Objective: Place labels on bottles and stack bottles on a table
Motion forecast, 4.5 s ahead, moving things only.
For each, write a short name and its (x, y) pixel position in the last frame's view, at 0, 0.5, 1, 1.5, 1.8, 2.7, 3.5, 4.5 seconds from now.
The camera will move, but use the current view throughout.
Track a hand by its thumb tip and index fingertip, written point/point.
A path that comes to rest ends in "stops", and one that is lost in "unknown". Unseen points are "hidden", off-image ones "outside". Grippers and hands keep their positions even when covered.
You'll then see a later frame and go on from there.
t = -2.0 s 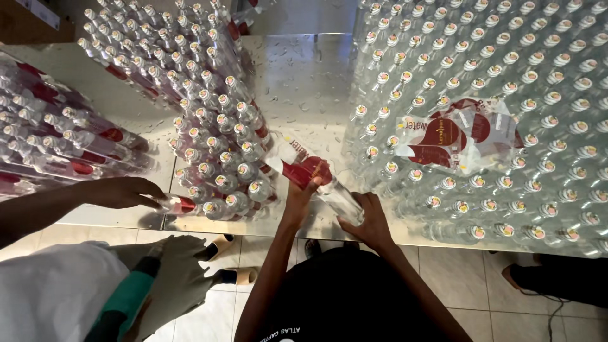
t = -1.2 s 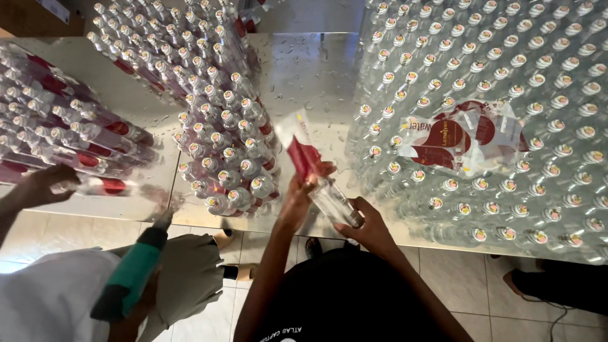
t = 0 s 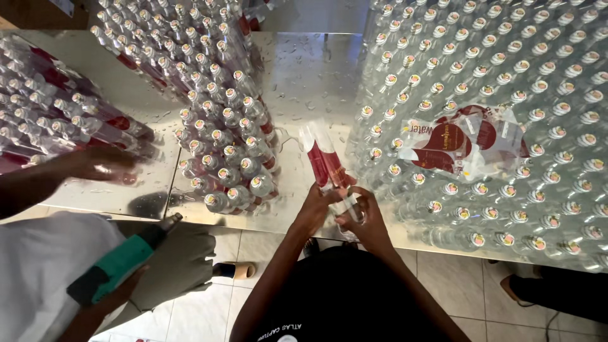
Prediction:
clear plastic water bottle: (338, 197) (339, 189) (343, 174) (346, 175) (352, 178) (346, 193) (327, 190) (319, 186)
red and white label sleeve: (326, 160) (325, 164) (344, 176) (347, 178) (354, 184) (350, 199) (333, 199) (323, 194)
left hand: (346, 192)/(346, 173) (342, 172)/(340, 165) (366, 187)/(361, 177) (375, 197)/(365, 184) (377, 201)/(363, 185) (348, 189)/(316, 168) (345, 189)/(343, 172) (333, 197)/(311, 162)
right hand: (334, 220)/(348, 194) (370, 199)/(372, 183) (392, 187)/(377, 171) (396, 188)/(381, 172) (393, 193)/(383, 177) (381, 201)/(351, 194) (339, 206)/(376, 195) (315, 219)/(323, 182)

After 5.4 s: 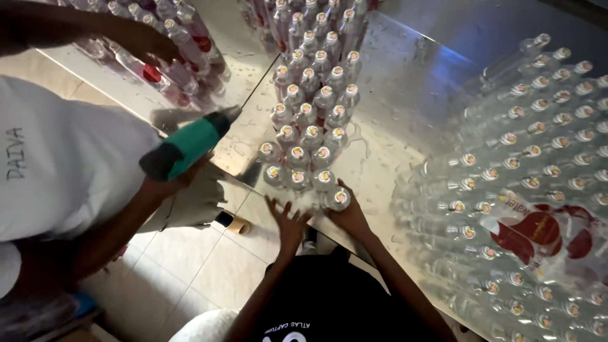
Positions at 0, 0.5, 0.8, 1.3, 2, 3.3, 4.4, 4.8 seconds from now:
clear plastic water bottle: (337, 199) (338, 172) (339, 167) (335, 158) (306, 138) hidden hidden hidden
pile of red and white label sleeves: (546, 237) (546, 237) (546, 237) (546, 237) (546, 237) (549, 239) (585, 250) (569, 239)
bunch of labeled water bottles: (302, 159) (302, 154) (304, 146) (298, 139) (283, 119) (276, 123) stops
red and white label sleeve: hidden hidden hidden hidden hidden hidden (578, 300) (570, 281)
left hand: (311, 210)/(274, 197) (304, 183)/(259, 174) (302, 172)/(258, 168) (319, 179)/(264, 164) (294, 152)/(246, 143) (435, 222)/(441, 213) (543, 260)/(580, 227) (551, 225)/(562, 189)
right hand: (327, 214)/(338, 182) (323, 186)/(333, 164) (331, 186)/(353, 140) (325, 175)/(342, 131) (301, 156)/(329, 109) (536, 220)/(545, 211) (602, 316)/(603, 310) (585, 300)/(586, 292)

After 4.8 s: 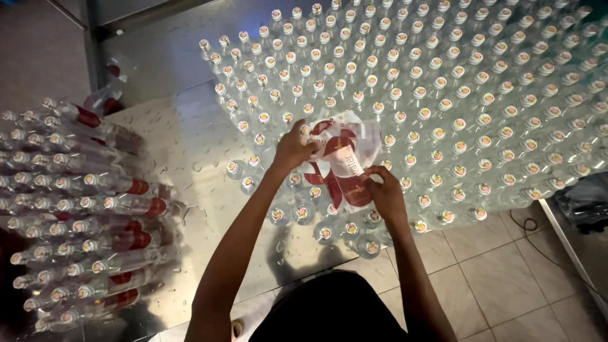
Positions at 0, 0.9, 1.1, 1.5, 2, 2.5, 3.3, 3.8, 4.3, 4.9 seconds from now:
pile of red and white label sleeves: (340, 143) (358, 107) (358, 108) (363, 109) stops
red and white label sleeve: (349, 178) (400, 150) (385, 170) (350, 190) (236, 230) (211, 233) (219, 221) (218, 230) (252, 242) (250, 252)
clear plastic water bottle: (366, 243) (366, 243) (366, 243) (366, 243) (366, 243) (317, 236) (256, 247) (248, 244) (251, 247) (250, 249)
left hand: (320, 147)/(305, 118) (351, 114)/(346, 105) (345, 116)/(331, 102) (307, 152)/(308, 140) (239, 237)/(234, 221) (216, 238)/(212, 236) (227, 229)/(225, 227) (231, 235)/(226, 235) (253, 251)/(245, 231) (259, 260)/(242, 226)
right hand: (365, 181)/(363, 174) (422, 146)/(420, 141) (406, 172)/(406, 167) (372, 189)/(373, 184) (295, 249)/(296, 244) (298, 242)/(327, 240) (251, 261)/(263, 235) (247, 260)/(256, 234) (244, 257)/(258, 235) (254, 264)/(261, 229)

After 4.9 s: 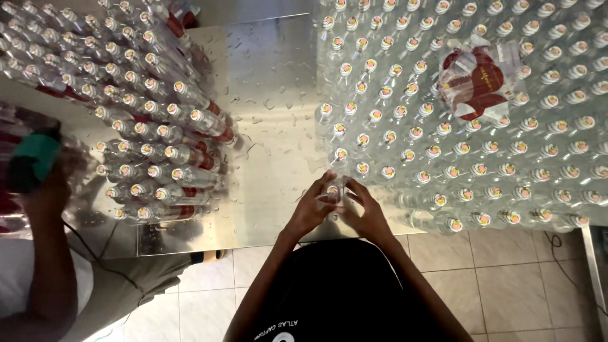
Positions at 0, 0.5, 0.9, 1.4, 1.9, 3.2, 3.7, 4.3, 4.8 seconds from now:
red and white label sleeve: (332, 198) (332, 199) (331, 200) (331, 204) (330, 198) (289, 209) (183, 230) (148, 231) (153, 229)
clear plastic water bottle: (333, 195) (332, 196) (331, 196) (331, 199) (330, 194) (287, 206) (173, 231) (136, 233) (138, 233)
left hand: (338, 207)/(327, 171) (337, 208)/(327, 172) (335, 208)/(326, 178) (340, 220)/(324, 176) (340, 206)/(327, 176) (298, 216)/(278, 189) (198, 222)/(163, 226) (160, 227)/(123, 240) (167, 232)/(142, 248)
right hand: (336, 209)/(346, 179) (335, 205)/(341, 183) (332, 204)/(337, 190) (329, 212)/(334, 181) (331, 206)/(334, 182) (287, 216)/(293, 189) (226, 237)/(215, 212) (285, 225)/(286, 209) (359, 176)/(350, 170)

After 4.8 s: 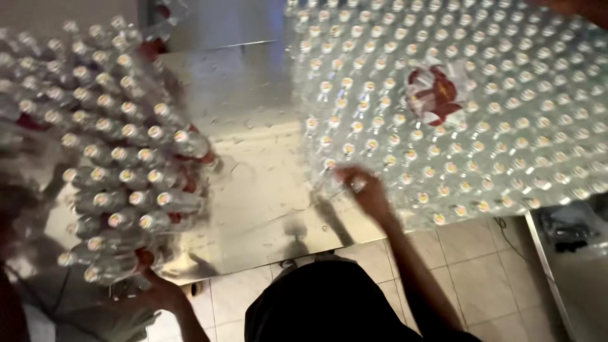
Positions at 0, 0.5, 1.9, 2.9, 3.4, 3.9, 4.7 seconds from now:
red and white label sleeve: hidden (458, 88) (311, 180) (293, 203) (301, 212) (315, 208) (303, 212)
clear plastic water bottle: hidden hidden (372, 195) (311, 205) (303, 210) (313, 207) (302, 207)
left hand: (149, 265)/(119, 287) (240, 227)/(215, 224) (291, 189)/(285, 188) (300, 202)/(285, 193) (311, 215)/(293, 193) (314, 217)/(289, 191) (305, 221)/(291, 199)
right hand: (349, 183)/(341, 177) (428, 112)/(423, 113) (351, 202)/(362, 192) (305, 220)/(314, 180) (305, 217)/(303, 184) (310, 224)/(305, 189) (290, 226)/(290, 197)

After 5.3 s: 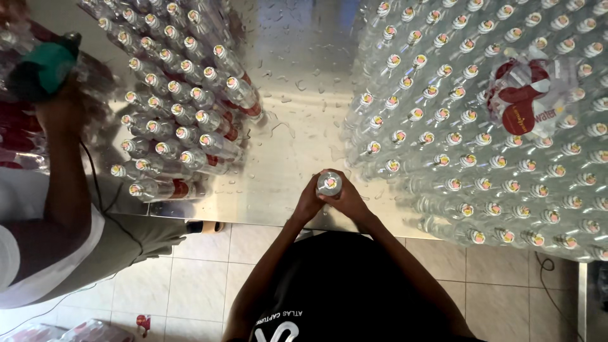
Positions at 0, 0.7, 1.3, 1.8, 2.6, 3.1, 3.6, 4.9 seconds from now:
red and white label sleeve: (329, 192) (243, 200) (175, 200) (167, 201) stops
clear plastic water bottle: (329, 186) (240, 195) (158, 200) (153, 201) stops
red and white label sleeve: hidden hidden (523, 113) (520, 95) (364, 170) (319, 167) (287, 177) (313, 156)
clear plastic water bottle: (385, 173) (385, 173) (385, 173) (385, 173) (385, 173) (383, 176) (332, 184) (324, 182)
left hand: (332, 196)/(326, 172) (264, 193)/(235, 188) (211, 196)/(187, 198) (261, 196)/(247, 189) (364, 186)/(348, 151) (321, 182)/(319, 169) (271, 189)/(280, 180) (319, 160)/(306, 150)
right hand: (317, 199)/(326, 170) (284, 216)/(288, 178) (447, 158)/(442, 160) (501, 110)/(501, 98) (366, 175)/(362, 156) (364, 179)/(398, 161) (319, 195)/(342, 169) (328, 159)/(332, 136)

